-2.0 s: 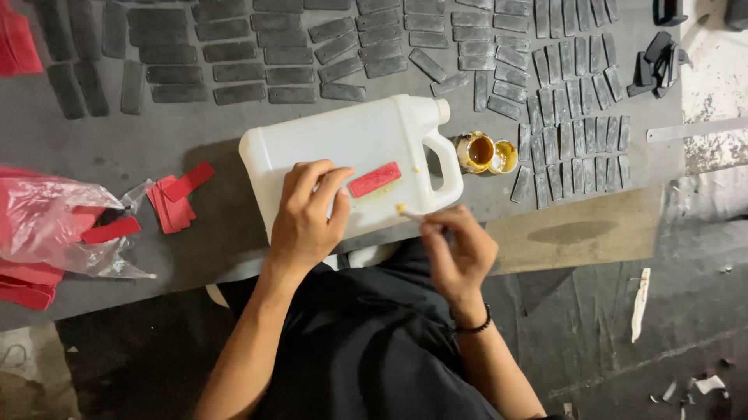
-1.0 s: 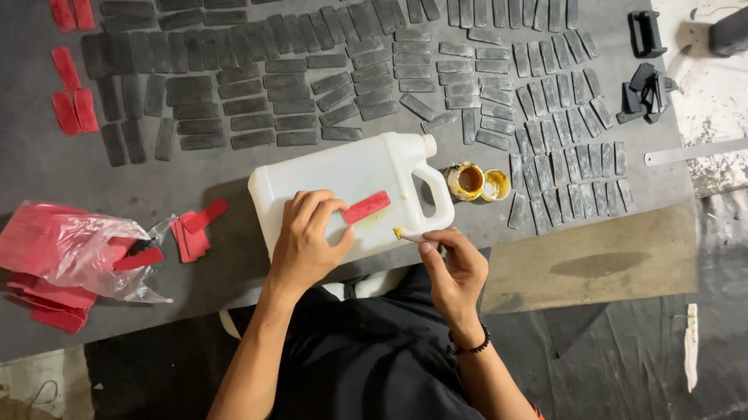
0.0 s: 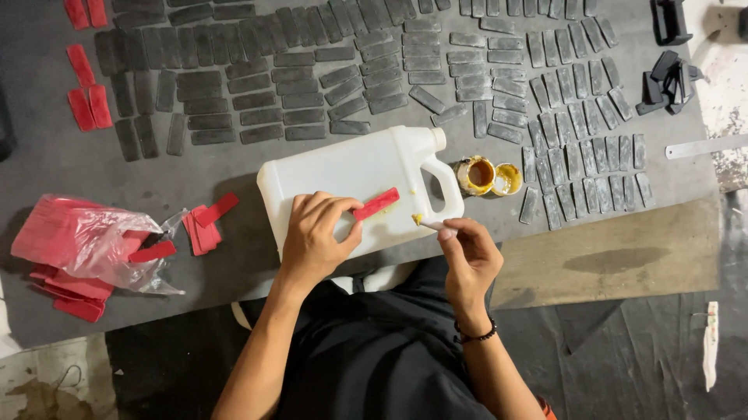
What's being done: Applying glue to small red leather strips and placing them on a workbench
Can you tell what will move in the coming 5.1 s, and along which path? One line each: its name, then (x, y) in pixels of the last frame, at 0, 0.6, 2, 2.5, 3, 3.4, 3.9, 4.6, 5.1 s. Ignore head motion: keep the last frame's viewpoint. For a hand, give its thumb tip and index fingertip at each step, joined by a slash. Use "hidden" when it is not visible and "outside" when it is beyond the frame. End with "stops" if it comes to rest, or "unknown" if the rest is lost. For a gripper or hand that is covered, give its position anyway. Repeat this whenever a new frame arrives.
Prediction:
small white glue brush: (434, 225) (447, 220) (457, 221) (490, 226) (515, 193) (528, 177) (530, 175) (536, 176) (536, 177)
red leather strip: (376, 204) (372, 197) (371, 199) (378, 157) (439, 33) outside outside outside outside
left hand: (360, 218)/(361, 206) (354, 212)/(356, 194) (354, 215)/(352, 196) (356, 175)/(351, 151) (418, 38)/(426, 21) outside outside outside outside
right hand: (444, 229)/(448, 223) (459, 225)/(461, 218) (470, 225)/(471, 219) (501, 232)/(504, 225) (527, 199)/(527, 193) (540, 182)/(542, 177) (541, 179)/(542, 176) (548, 179)/(546, 178) (549, 182)/(548, 180)

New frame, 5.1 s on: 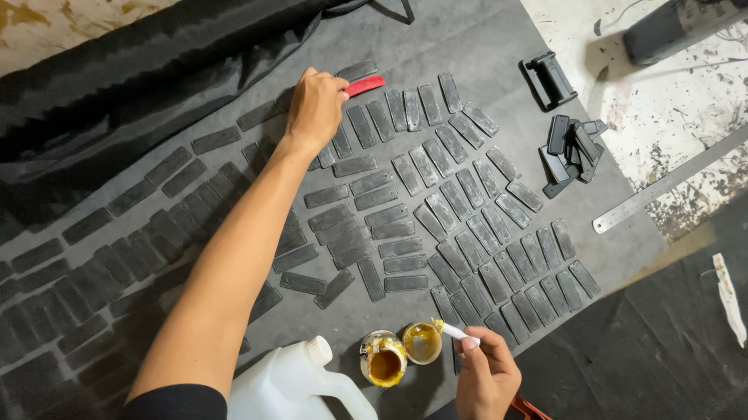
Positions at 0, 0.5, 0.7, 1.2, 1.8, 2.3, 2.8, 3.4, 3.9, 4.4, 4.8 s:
small white glue brush: (455, 333) (456, 334) (459, 336) (434, 373) outside outside outside outside (401, 411) (392, 381) outside
left hand: (344, 93)/(347, 87) (342, 98)/(351, 91) (331, 88)/(341, 79) (165, 334)/(186, 321) outside outside outside outside outside outside outside
right hand: (469, 339)/(469, 331) (470, 340)/(470, 332) (474, 342)/(472, 334) (451, 381)/(450, 369) outside outside outside outside (416, 417)/(417, 406) (389, 375)/(389, 374) outside

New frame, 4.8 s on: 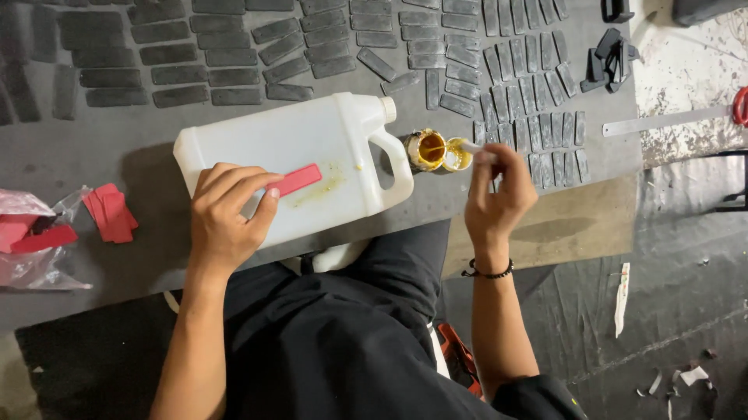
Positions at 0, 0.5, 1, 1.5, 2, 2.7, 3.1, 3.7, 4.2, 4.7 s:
small white glue brush: (473, 149) (475, 169) (477, 169) (447, 171) (324, 181) (293, 183) (272, 197) (266, 199) (271, 190) (300, 192)
left hand: (275, 186)/(281, 181) (282, 194)/(288, 185) (289, 191)/(292, 188) (290, 188)/(293, 184) (236, 177)/(251, 169) (220, 174)/(236, 170) stops
right hand: (484, 153)/(484, 149) (483, 168)/(482, 164) (486, 171)/(489, 163) (464, 174)/(463, 164) (330, 184)/(327, 177) (305, 191)/(298, 191) (283, 199)/(273, 202) (274, 201)/(266, 204) (281, 194)/(273, 194) (318, 197)/(304, 197)

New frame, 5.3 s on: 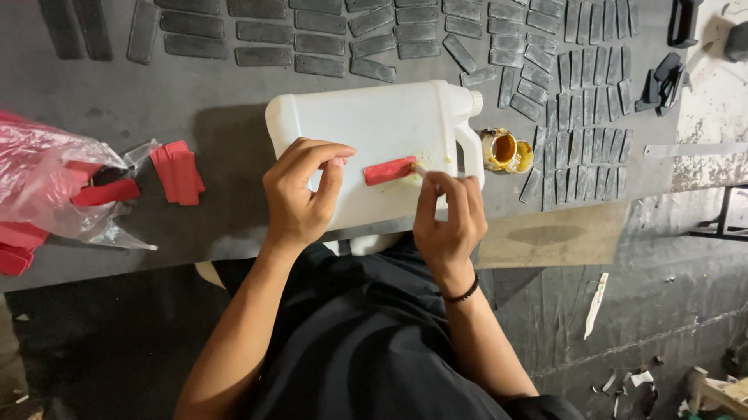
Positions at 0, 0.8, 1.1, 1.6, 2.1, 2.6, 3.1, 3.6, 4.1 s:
small white glue brush: (424, 173) (427, 179) (426, 173) (414, 183) (404, 181) (383, 185) (416, 179) (423, 163) (421, 164)
right hand: (434, 176)/(429, 175) (435, 177)/(429, 178) (435, 174)/(430, 173) (423, 187)/(416, 186) (414, 192)/(407, 193) (395, 192)/(390, 194) (426, 186)/(417, 191) (427, 168)/(422, 167) (429, 171)/(422, 170)

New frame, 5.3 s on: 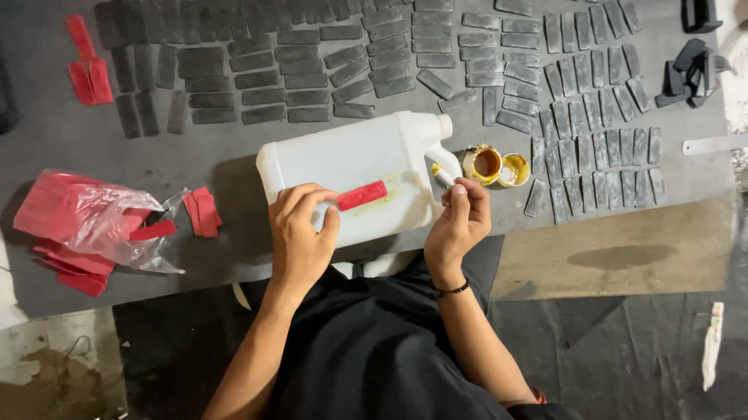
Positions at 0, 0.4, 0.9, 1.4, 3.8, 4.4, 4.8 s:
small white glue brush: (446, 178) (432, 183) (442, 182) (446, 186) (450, 172) (453, 179) (418, 183)
red leather strip: (361, 196) (364, 197) (371, 200) (414, 157) outside outside hidden
left hand: (331, 209)/(337, 200) (337, 205)/(342, 200) (350, 208)/(349, 200) (380, 153)/(381, 147) outside (271, 186)/(264, 185) (205, 227)/(184, 223)
right hand: (462, 187)/(461, 181) (447, 190)/(447, 183) (456, 189)/(456, 184) (460, 191)/(460, 184) (462, 174)/(458, 176) (466, 182)/(467, 180) (436, 187)/(438, 183)

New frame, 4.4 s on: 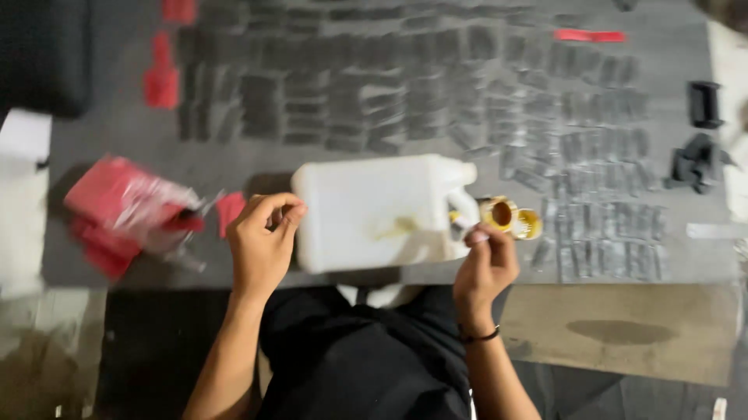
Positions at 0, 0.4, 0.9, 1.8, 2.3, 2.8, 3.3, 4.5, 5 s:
small white glue brush: (467, 226) (436, 224) (442, 232) (485, 240) (528, 235) (511, 215) (549, 223) (403, 231) (394, 222)
red leather strip: hidden (225, 216) (226, 208) (377, 208) (382, 212) (388, 213) (390, 214) (381, 218) (376, 215)
left hand: (302, 205)/(296, 202) (229, 232)/(211, 225) (233, 222)/(217, 212) (374, 214)/(375, 210) (379, 218)/(379, 216) (380, 222)/(380, 218) (375, 216)/(377, 211) (363, 220)/(370, 207) (346, 211)/(358, 199)
right hand: (480, 230)/(481, 229) (452, 231)/(454, 227) (458, 240)/(461, 237) (500, 253)/(501, 246) (531, 243)/(535, 236) (511, 213)/(513, 207) (559, 231)/(559, 227) (410, 235)/(411, 227) (402, 227)/(395, 223)

